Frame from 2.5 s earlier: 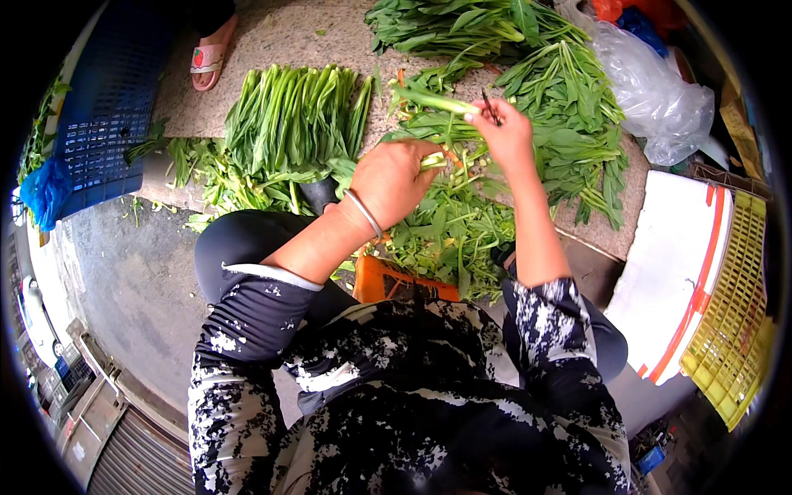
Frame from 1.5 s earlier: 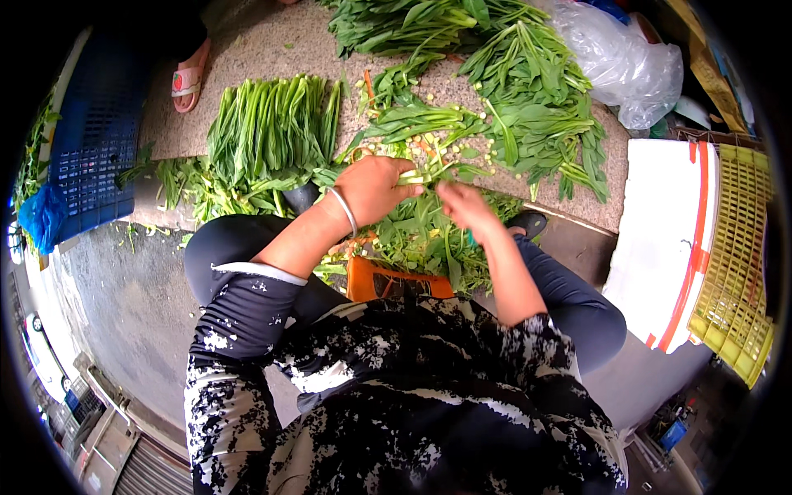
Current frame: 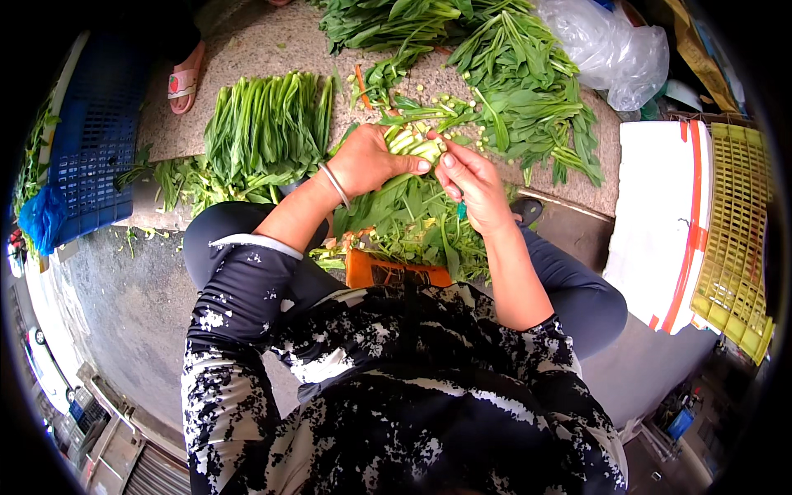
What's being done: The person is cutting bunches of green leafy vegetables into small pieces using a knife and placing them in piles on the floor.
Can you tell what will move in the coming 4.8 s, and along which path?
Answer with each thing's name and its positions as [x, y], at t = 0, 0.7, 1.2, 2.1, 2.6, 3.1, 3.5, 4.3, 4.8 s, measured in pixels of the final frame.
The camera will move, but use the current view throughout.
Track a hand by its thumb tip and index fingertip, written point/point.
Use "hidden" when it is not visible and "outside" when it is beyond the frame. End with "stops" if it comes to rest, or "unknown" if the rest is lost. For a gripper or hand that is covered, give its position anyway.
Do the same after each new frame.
small knife with teal handle: [458, 196] [459, 180] [449, 179] [456, 136] [456, 131] [464, 180] [473, 189] [449, 208] [460, 141]
bunch of trimmed leafy greens: [406, 151] [401, 159] [398, 163] [392, 158] [411, 163] [420, 164] [415, 146] [396, 160] [389, 153]
left hand: [434, 165]/[431, 151] [426, 182]/[413, 169] [420, 197]/[409, 164] [399, 175]/[395, 159] [411, 174]/[410, 159] [432, 176]/[433, 159] [441, 171]/[438, 154] [418, 182]/[417, 165] [407, 171]/[394, 157]
right hand: [446, 156]/[431, 138] [438, 168]/[430, 155] [430, 166]/[421, 164] [438, 129]/[443, 138] [440, 126]/[445, 133] [439, 177]/[439, 172] [478, 162]/[453, 155] [443, 171]/[431, 156] [446, 114]/[451, 124]

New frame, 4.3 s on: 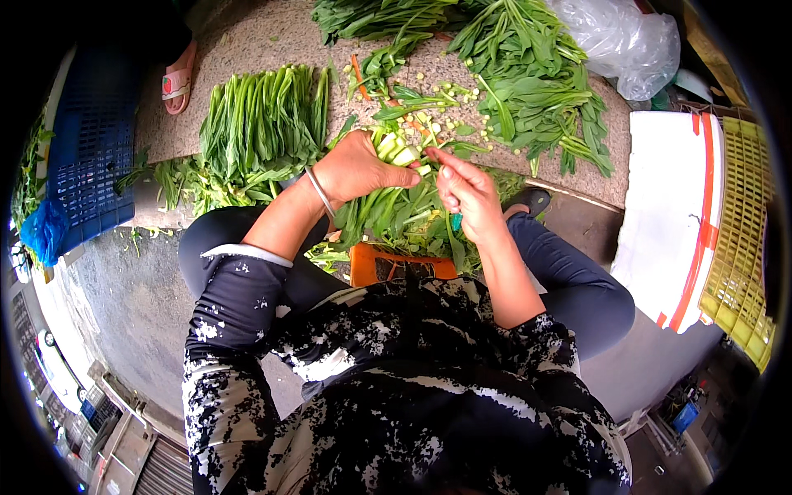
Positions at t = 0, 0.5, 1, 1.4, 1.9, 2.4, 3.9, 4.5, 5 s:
small knife with teal handle: [450, 204] [463, 130] [478, 147] [460, 149] [443, 189] [435, 226] [444, 99] [440, 74] [468, 157]
bunch of trimmed leafy greens: [392, 156] [386, 148] [373, 130] [390, 138] [390, 133] [382, 155] [379, 143] [373, 145] [391, 129]
left hand: [416, 179]/[416, 161] [405, 167]/[391, 152] [386, 140]/[375, 131] [423, 160]/[408, 139] [411, 153]/[406, 133] [393, 178]/[372, 172] [396, 155]/[390, 141] [388, 156]/[386, 140] [400, 147]/[387, 128]
right hand: [443, 166]/[431, 149] [449, 102]/[454, 112] [458, 119]/[459, 116] [436, 137]/[433, 136] [439, 148]/[421, 148] [413, 195]/[408, 195] [427, 80]/[424, 84] [435, 49]/[440, 54] [448, 124]/[448, 127]

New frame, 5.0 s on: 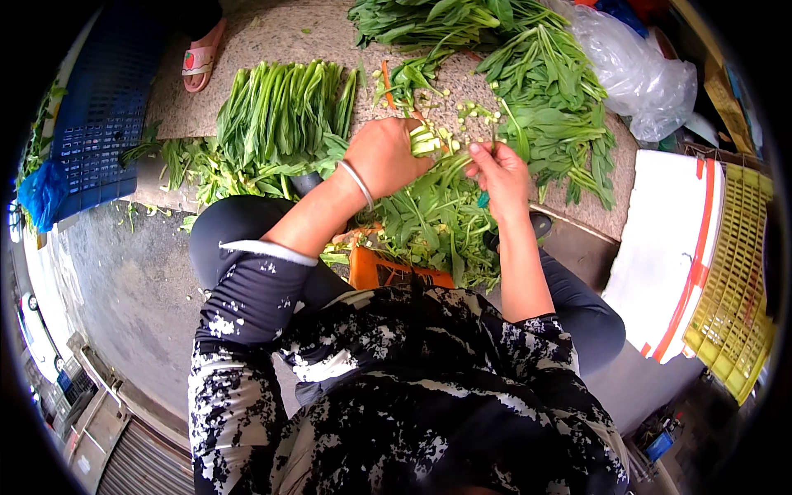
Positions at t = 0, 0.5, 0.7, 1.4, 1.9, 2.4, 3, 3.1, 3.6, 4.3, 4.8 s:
small knife with teal handle: [488, 179] [488, 205] [481, 218] [482, 195] [491, 190] [499, 199] [476, 180] [465, 173] [482, 165] [542, 124] [487, 112]
bunch of trimmed leafy greens: [421, 144] [426, 151] [425, 150] [425, 148] [438, 146] [426, 144] [439, 151] [437, 150] [457, 146] [485, 151] [329, 70]
left hand: [428, 162]/[417, 142] [450, 181]/[444, 162] [449, 178]/[440, 163] [448, 175]/[437, 159] [444, 174]/[438, 160] [433, 169]/[424, 146] [448, 194]/[452, 165] [446, 193]/[450, 164] [463, 195]/[467, 154] [512, 179]/[477, 70] [347, 81]/[333, 42]
right hand: [473, 145]/[473, 148] [488, 173]/[464, 162] [474, 180]/[459, 162] [471, 166]/[463, 155] [472, 172]/[476, 171] [475, 171]/[482, 169] [452, 170]/[454, 154] [449, 168]/[450, 156] [473, 152]/[472, 132] [505, 100]/[510, 100] [476, 31]/[465, 33]

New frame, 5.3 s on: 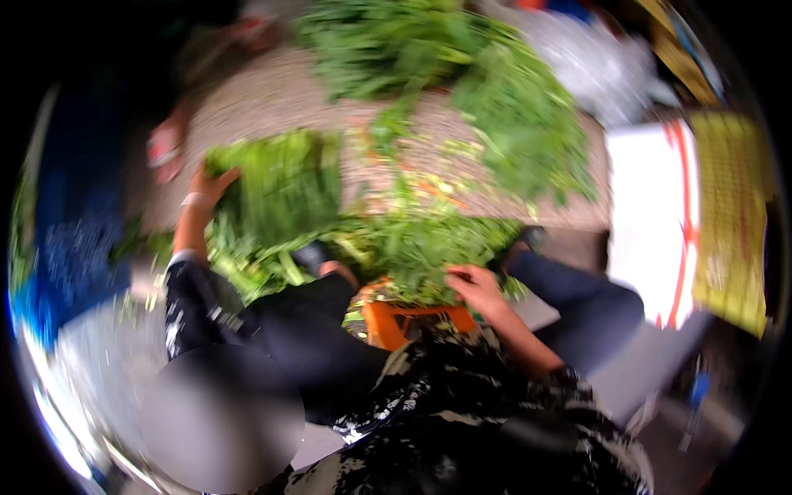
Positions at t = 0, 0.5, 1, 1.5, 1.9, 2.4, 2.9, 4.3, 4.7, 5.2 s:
small knife with teal handle: [468, 282] [459, 258] [494, 174] [463, 57] outside [420, 48] [420, 109] [456, 209] [457, 187] [477, 156]
bunch of trimmed leafy greens: [230, 192] [212, 197] stops
large heap of leafy greens: [377, 52] [377, 52] [377, 52] [377, 52] [369, 30] [371, 55] [391, 84] [460, 114] stops
left hand: [224, 176]/[211, 166] [202, 175]/[181, 171] [501, 281]/[485, 218] [461, 236]/[448, 193] [447, 223]/[426, 189] [444, 232]/[428, 187] [441, 241]/[432, 197] [435, 249]/[431, 203] [434, 247]/[430, 205] [435, 240]/[432, 200]
right hand: [444, 277]/[444, 270] [447, 249]/[445, 249] [491, 176]/[494, 177] [456, 68]/[463, 51] [367, 0]/outside [399, 54]/[400, 13] [409, 115]/[412, 74] [463, 215]/[445, 197] [463, 187]/[456, 174] [468, 115]/[470, 124]

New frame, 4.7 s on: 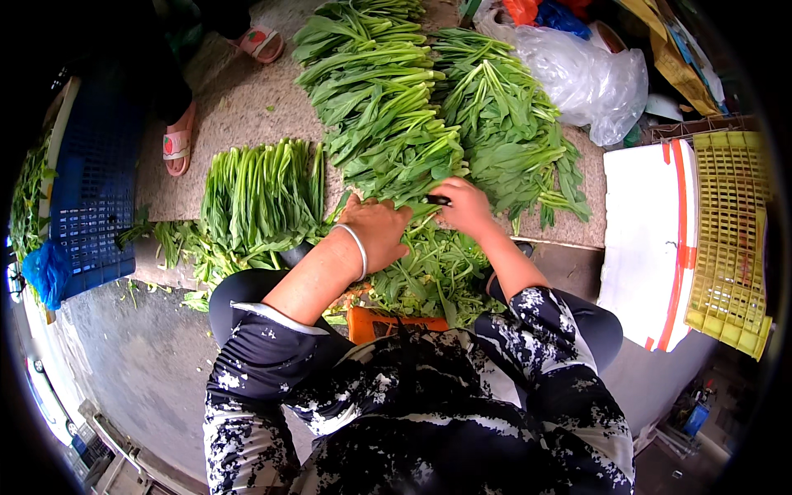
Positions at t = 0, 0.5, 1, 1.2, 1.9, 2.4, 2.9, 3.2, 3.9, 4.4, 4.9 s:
small knife with teal handle: [439, 200] [465, 172] [490, 197] [482, 236] [460, 278] [466, 200] [480, 179] [495, 203] [486, 272] [470, 282] [468, 203]
handful of leafy green stalks: hidden [430, 163] [456, 173] [436, 227] [419, 256] [415, 249] [399, 193] [435, 200] [446, 233] [436, 248] [419, 234]
left hand: [402, 252]/[402, 213] [404, 245]/[406, 209] [437, 192]/[429, 164] [453, 203]/[454, 195] [428, 239]/[427, 240] [434, 229]/[436, 236] [419, 194]/[417, 169] [449, 208]/[441, 181] [464, 239]/[463, 234] [450, 254]/[449, 246] [434, 245]/[428, 230]
right hand: [445, 201]/[439, 188] [456, 132]/[459, 141] [486, 161]/[481, 154] [465, 207]/[454, 205] [451, 245]/[436, 226] [466, 162]/[465, 165] [464, 147]/[465, 143] [477, 185]/[465, 175] [484, 245]/[473, 219] [467, 254]/[454, 240] [464, 160]/[461, 174]

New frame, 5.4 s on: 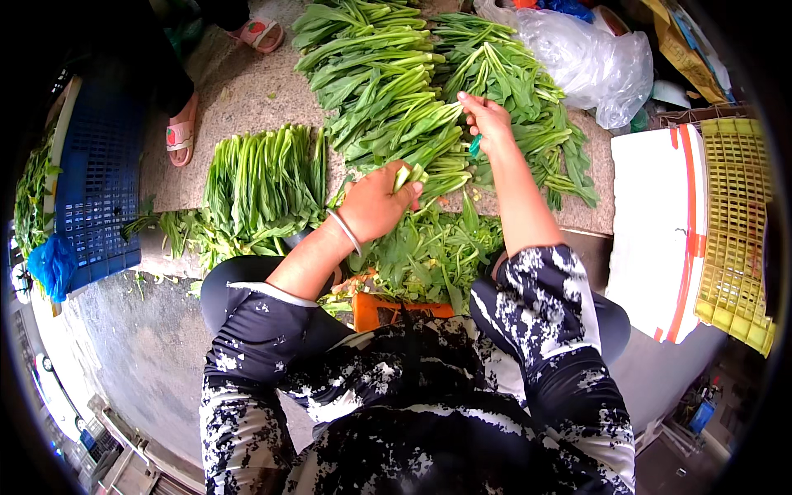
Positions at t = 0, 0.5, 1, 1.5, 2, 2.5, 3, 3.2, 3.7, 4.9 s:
small knife with teal handle: [479, 130] [476, 198] [471, 245] [476, 247] [473, 190] [473, 153] [499, 194] [500, 235] [484, 251] [472, 266]
handful of leafy green stalks: [403, 181] [421, 200] [425, 213] [422, 215] [409, 210] [393, 181] [429, 201] [435, 205] [431, 220] [430, 234]
left hand: [422, 186]/[408, 178] [445, 215]/[426, 198] [453, 225]/[445, 220] [447, 232]/[438, 228] [432, 225]/[429, 217] [416, 197]/[408, 189] [455, 207]/[458, 173] [457, 209]/[460, 182] [456, 226]/[458, 200] [442, 254]/[447, 227]
right hand: [459, 95]/[464, 101] [447, 188]/[449, 194] [464, 212]/[443, 197] [469, 213]/[453, 202] [459, 166]/[457, 169] [455, 125]/[455, 125] [473, 186]/[463, 163] [505, 196]/[477, 178] [483, 225]/[474, 199] [479, 232]/[465, 225]

